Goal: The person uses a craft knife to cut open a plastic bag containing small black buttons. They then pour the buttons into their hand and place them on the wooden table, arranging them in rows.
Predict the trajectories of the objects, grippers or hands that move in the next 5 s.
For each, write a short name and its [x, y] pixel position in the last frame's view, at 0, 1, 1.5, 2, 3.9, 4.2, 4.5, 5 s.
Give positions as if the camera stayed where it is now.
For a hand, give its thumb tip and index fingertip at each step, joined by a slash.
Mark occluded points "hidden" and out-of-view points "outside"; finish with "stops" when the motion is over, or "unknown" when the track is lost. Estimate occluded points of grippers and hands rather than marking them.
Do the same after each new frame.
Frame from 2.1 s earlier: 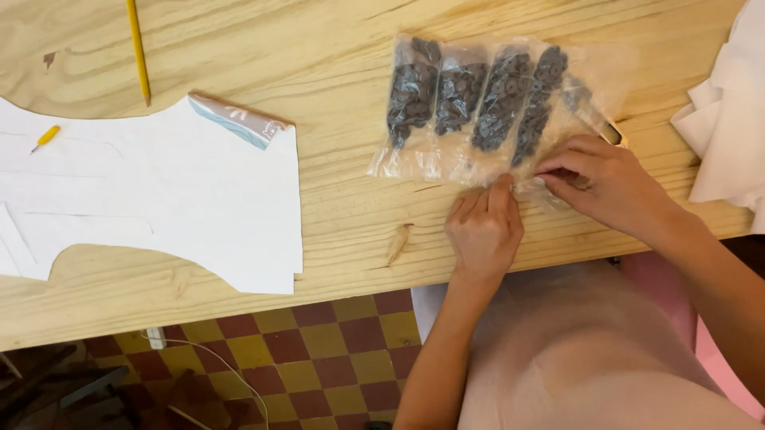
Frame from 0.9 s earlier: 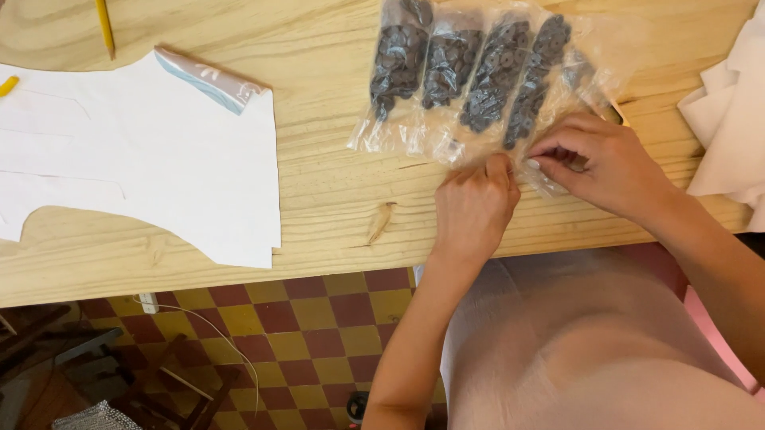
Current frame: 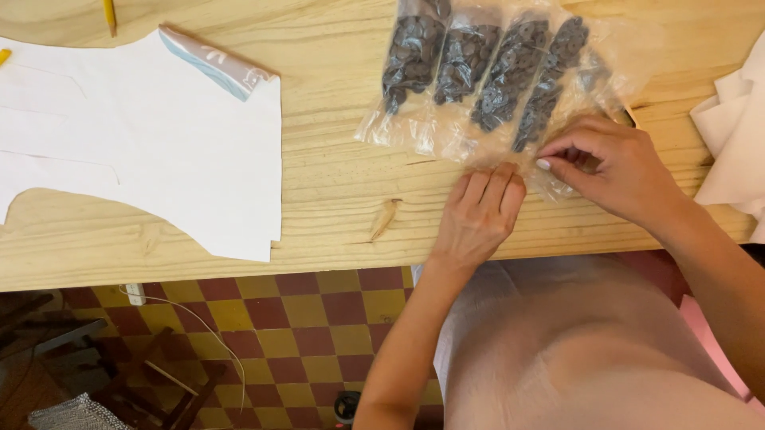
clear plastic bag of black buttons: [504, 88] [507, 87] [510, 84] [505, 76] hidden hidden [538, 68] [496, 62]
left hand: [509, 175]/[512, 185] [501, 170]/[480, 165] [504, 169]/[477, 168] [483, 170]/[492, 166] outside outside outside [488, 156]/[488, 150]
right hand: [547, 161]/[540, 157] [550, 163]/[541, 155] [544, 168]/[541, 153] [527, 159]/[536, 146] unknown

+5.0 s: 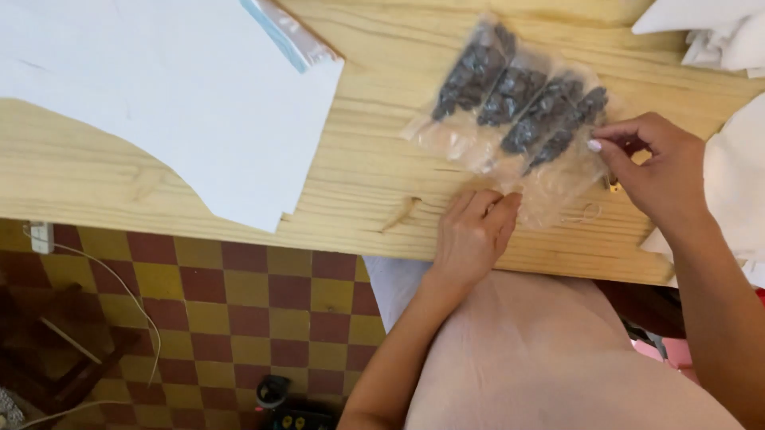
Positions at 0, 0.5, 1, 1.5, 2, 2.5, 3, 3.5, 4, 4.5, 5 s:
clear plastic bag of black buttons: [528, 122] [537, 137] [536, 143] [541, 133] [545, 130] [542, 129] [541, 132] [540, 130] [537, 132] [535, 140] [531, 142]
left hand: [515, 204]/[516, 200] [521, 217]/[522, 213] [518, 211]/[521, 209] [550, 226]/[533, 198] [570, 226]/[560, 182] [577, 213]/[557, 164] [556, 201]/[548, 176] [546, 188]/[552, 173] [528, 191]/[555, 169] [541, 209]/[543, 198] [531, 196]/[544, 195]
right hand: [597, 146]/[596, 142] [533, 198]/[540, 191] [550, 196]/[551, 200] [568, 170]/[572, 171] [567, 177]/[564, 173] [568, 178]/[564, 171] [563, 176]/[563, 173] stops

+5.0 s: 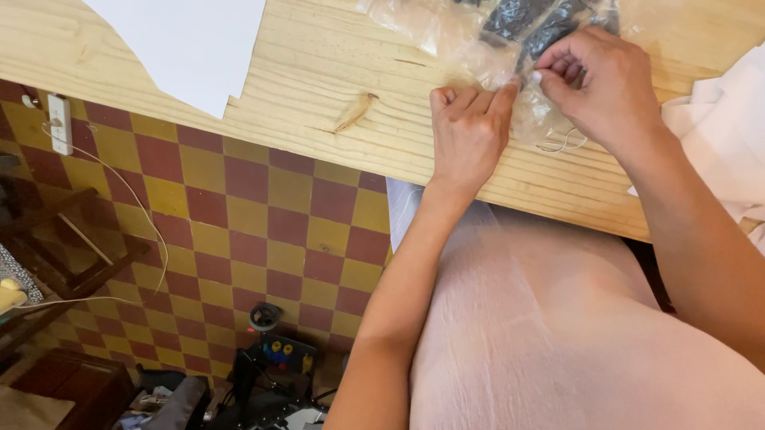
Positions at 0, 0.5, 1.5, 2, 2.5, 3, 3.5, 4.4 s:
clear plastic bag of black buttons: [512, 19] [510, 20] [510, 22] [508, 24] outside stops
small black button: hidden hidden hidden [499, 99] [542, 84] [569, 29] outside outside
left hand: [500, 89]/[514, 87] [522, 75]/[520, 66] [517, 85]/[518, 80] [500, 110]/[497, 99] [544, 97]/[540, 82] [566, 44]/[561, 27] outside outside
right hand: [549, 78]/[541, 69] [542, 79]/[536, 68] [544, 78]/[536, 69] [537, 74]/[533, 70] [553, 87]/[552, 60] [634, 21]/outside unknown

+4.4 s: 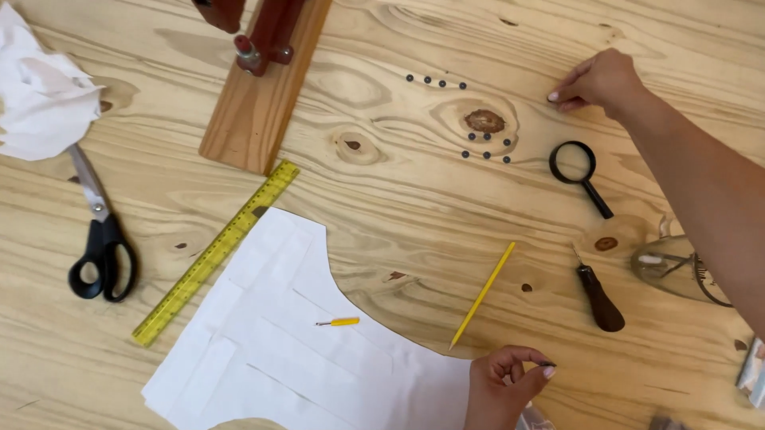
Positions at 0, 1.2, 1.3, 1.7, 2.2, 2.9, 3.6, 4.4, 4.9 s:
small black button: [547, 364] hidden hidden hidden hidden [529, 222] [537, 232] [620, 107] [621, 105]
left hand: [552, 368]/[547, 363] [539, 234]/[538, 233] [547, 233]/[543, 228] [549, 225]/[544, 221] [542, 237]/[545, 237] [527, 230]/[530, 235] [533, 238]/[524, 238] [518, 226]/[513, 228] [517, 225]/[517, 225]
right hand: [547, 102]/[555, 97] [556, 243]/[549, 225] [561, 243]/[556, 225] [554, 232]/[556, 220] [596, 110]/[595, 110] [551, 202]/[538, 202] [546, 229]/[538, 229] [619, 106]/[625, 111] [619, 106]/[625, 111]

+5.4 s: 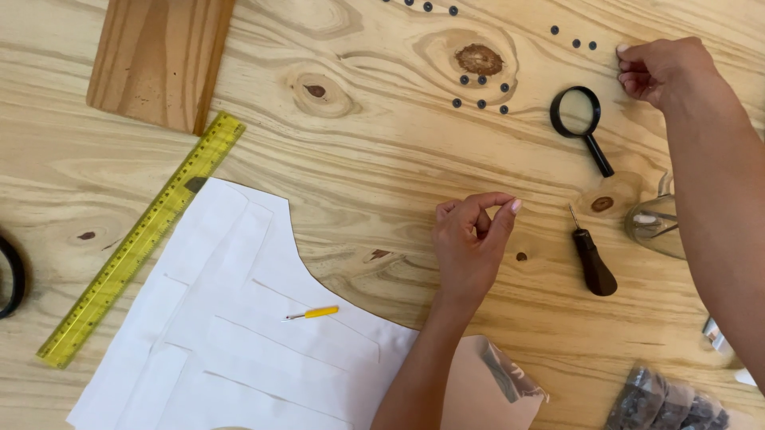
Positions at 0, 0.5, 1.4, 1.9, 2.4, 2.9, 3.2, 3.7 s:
small black button: [619, 50] [619, 49] [725, 101] hidden hidden hidden hidden hidden
left hand: [516, 204]/[512, 204] [514, 203]/[510, 203] [600, 403]/[607, 387] outside outside outside outside outside
right hand: [615, 49]/[624, 56] [616, 49]/[622, 55] [681, 416]/[662, 392] outside outside outside outside outside

